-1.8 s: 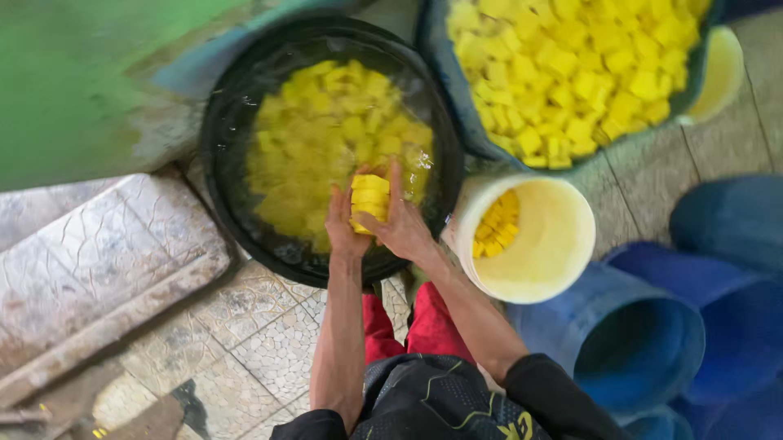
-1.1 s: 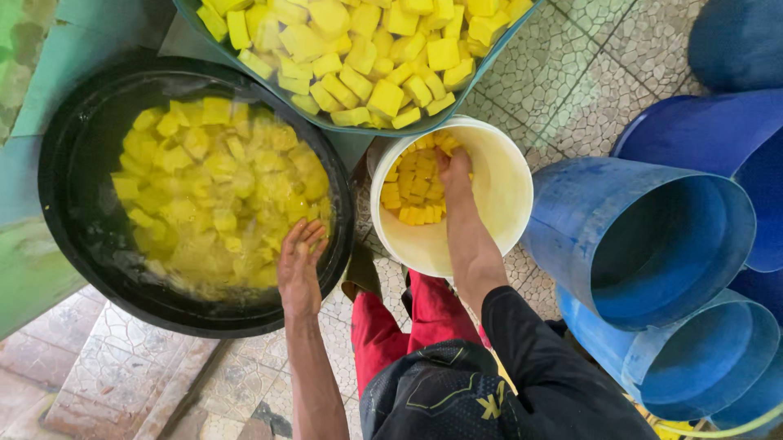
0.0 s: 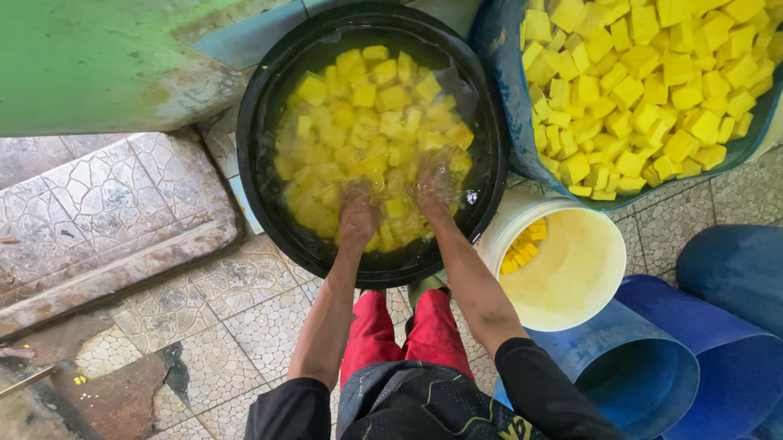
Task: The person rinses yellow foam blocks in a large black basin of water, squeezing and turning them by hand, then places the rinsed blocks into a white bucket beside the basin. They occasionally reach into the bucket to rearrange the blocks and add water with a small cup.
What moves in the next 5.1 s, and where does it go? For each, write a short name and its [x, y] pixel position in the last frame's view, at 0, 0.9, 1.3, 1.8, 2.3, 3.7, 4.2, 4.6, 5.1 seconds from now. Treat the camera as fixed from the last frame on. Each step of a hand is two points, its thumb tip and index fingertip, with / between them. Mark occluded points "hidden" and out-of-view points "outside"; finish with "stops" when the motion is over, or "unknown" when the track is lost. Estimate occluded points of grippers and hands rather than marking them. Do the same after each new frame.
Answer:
stack of yellow blocks: hidden [335, 199] [333, 176] [337, 197] [342, 194] [510, 231] hidden hidden hidden
left hand: [388, 189]/[365, 167] [312, 167]/[338, 175] [317, 148]/[326, 141] [310, 169]/[343, 157] [311, 172]/[335, 161] [369, 211]/[365, 193] [360, 125]/[350, 101] [321, 140]/[317, 106] [312, 150]/[326, 137]
right hand: [414, 179]/[421, 155] [351, 158]/[358, 105] [346, 145]/[338, 116] [379, 78]/[375, 62] [382, 154]/[386, 127] [493, 224]/[507, 202] [400, 133]/[395, 92] [378, 118]/[389, 95] [367, 148]/[373, 132]

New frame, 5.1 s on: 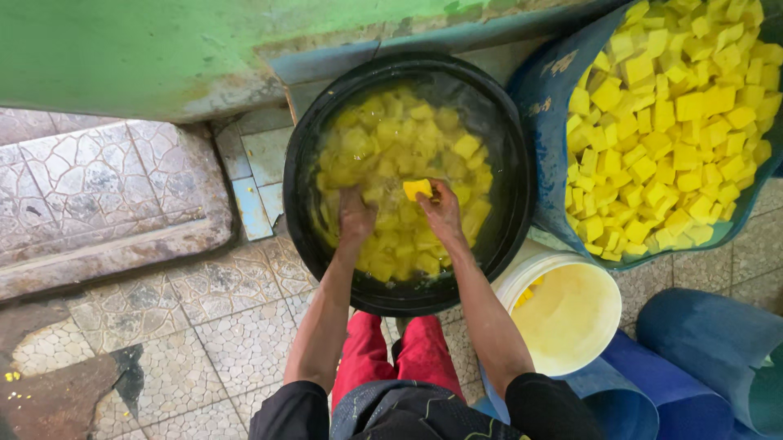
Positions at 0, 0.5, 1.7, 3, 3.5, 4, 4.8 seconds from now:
stack of yellow blocks: hidden [366, 200] [372, 209] [384, 216] [503, 276] [514, 274] hidden
left hand: [353, 176]/[368, 165] [348, 179]/[362, 173] [357, 194]/[375, 185] [344, 198]/[375, 185] [509, 250]/[512, 234] [473, 266]/[472, 252] [390, 193]/[379, 172]
right hand: [409, 183]/[416, 169] [409, 206]/[412, 191] [408, 149]/[416, 134] [403, 235]/[414, 213] [508, 266]/[524, 244] [497, 274]/[533, 252] [428, 230]/[440, 210]

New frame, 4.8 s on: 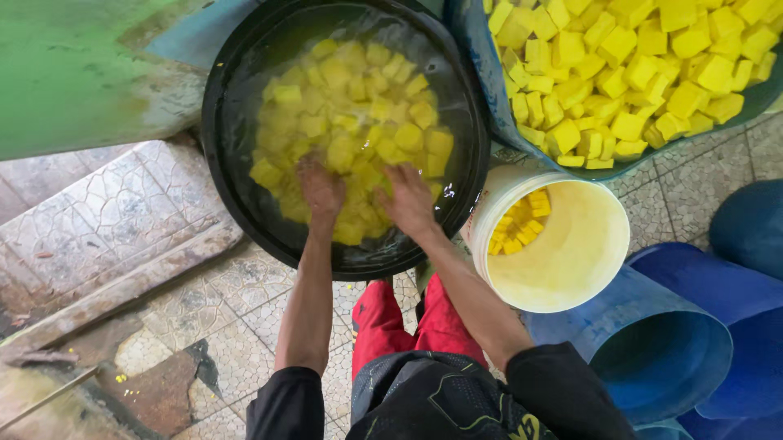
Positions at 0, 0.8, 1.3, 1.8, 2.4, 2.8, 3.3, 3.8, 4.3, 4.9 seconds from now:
stack of yellow blocks: hidden [334, 192] [318, 210] [340, 203] [321, 196] [320, 195] [327, 185] [341, 196] [420, 209] [515, 213]
left hand: [338, 155]/[314, 136] [337, 184]/[325, 175] [324, 202]/[312, 191] [342, 188]/[335, 178] [302, 170]/[310, 160] [296, 164]/[319, 165] [298, 163]/[315, 155] [304, 179]/[332, 167] [395, 188]/[421, 176] [509, 213]/[506, 190]
right hand: [383, 183]/[390, 159] [520, 205]/[537, 195] [525, 191]/[532, 181] [371, 186]/[368, 165] [332, 169]/[342, 153] [336, 137]/[341, 96] [367, 122]/[376, 102] [391, 136]/[400, 122] [419, 218]/[466, 170] [512, 226]/[534, 201]

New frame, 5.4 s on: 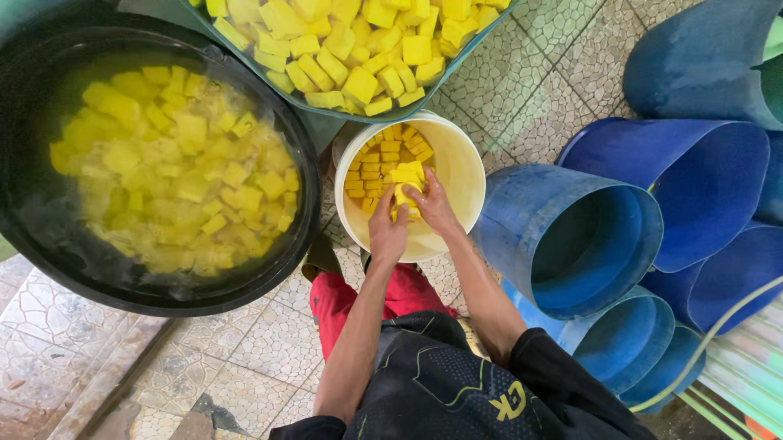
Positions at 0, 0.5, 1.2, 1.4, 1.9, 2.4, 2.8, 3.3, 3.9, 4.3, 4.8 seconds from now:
large black basin: [149, 165] [149, 165] [149, 165] [149, 165] [141, 178] [135, 195] [128, 203] [132, 203] [130, 197] [130, 190] [131, 186]
stack of yellow blocks: [407, 188] [384, 170] hidden hidden hidden hidden hidden hidden hidden hidden hidden
left hand: [402, 206]/[391, 183] [353, 266]/[356, 251] [226, 271]/[237, 259] [222, 246]/[234, 233] [192, 291]/[206, 268] [158, 290]/[184, 267] [150, 295]/[179, 285] [145, 303]/[171, 295] [132, 297]/[156, 285] stops
right hand: [400, 183]/[409, 158] [388, 167]/[401, 128] [429, 216]/[429, 201] [416, 254]/[417, 243] [334, 256]/[341, 239] [292, 222]/[285, 229] [289, 227]/[280, 238] [298, 231]/[285, 241] [288, 223]/[280, 234] [285, 219]/[275, 225] [286, 219]/[275, 227]

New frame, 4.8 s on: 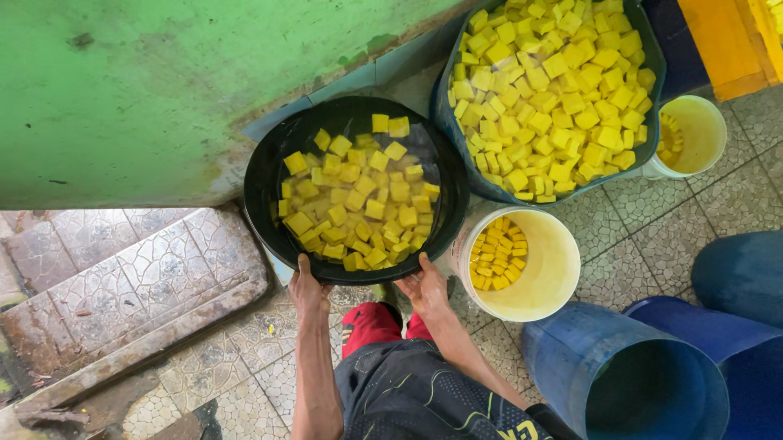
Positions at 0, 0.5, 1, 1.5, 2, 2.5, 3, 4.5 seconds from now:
large black basin: [356, 191] [357, 191] [362, 211] [367, 213] [369, 234] [367, 223] [359, 204] [359, 204]
yellow block: [399, 126] [399, 126] [399, 126] [399, 126] [355, 63] [349, 72] [477, 148] hidden
left hand: [302, 258]/[312, 259] [303, 257]/[315, 259] [317, 276]/[336, 278] [321, 285]/[341, 290] [323, 306]/[332, 312] [326, 311]/[319, 322] [361, 253]/[356, 244] [537, 261]/[531, 259]
right hand: [423, 253]/[412, 256] [423, 249]/[411, 252] [428, 264]/[408, 267] [432, 229]/[437, 242] [393, 98]/[397, 83] [395, 113]/[398, 88] [452, 221]/[451, 212] [523, 248]/[520, 248]

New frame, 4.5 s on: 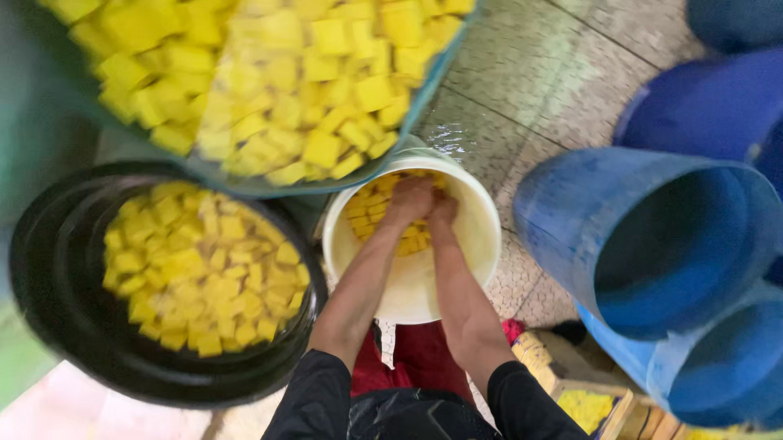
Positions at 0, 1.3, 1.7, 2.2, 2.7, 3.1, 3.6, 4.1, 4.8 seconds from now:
stack of yellow blocks: hidden [223, 305] [228, 314] [208, 326] [218, 326] [232, 322] [209, 324] [257, 318] hidden
left hand: [444, 186]/[440, 184] [195, 303]/[201, 285] [197, 311]/[201, 299] [186, 331]/[185, 315] [180, 324]/[188, 302] [206, 325]/[209, 303] [200, 309]/[204, 289] [217, 309]/[243, 268] [248, 323]/[254, 305]
right hand: [428, 167]/[428, 167] [212, 285]/[202, 267] [210, 272]/[200, 253] [224, 293]/[194, 288] [176, 296]/[163, 279] [194, 264]/[191, 244] [218, 355]/[184, 332] [266, 359]/[241, 308] [382, 232]/[400, 219]

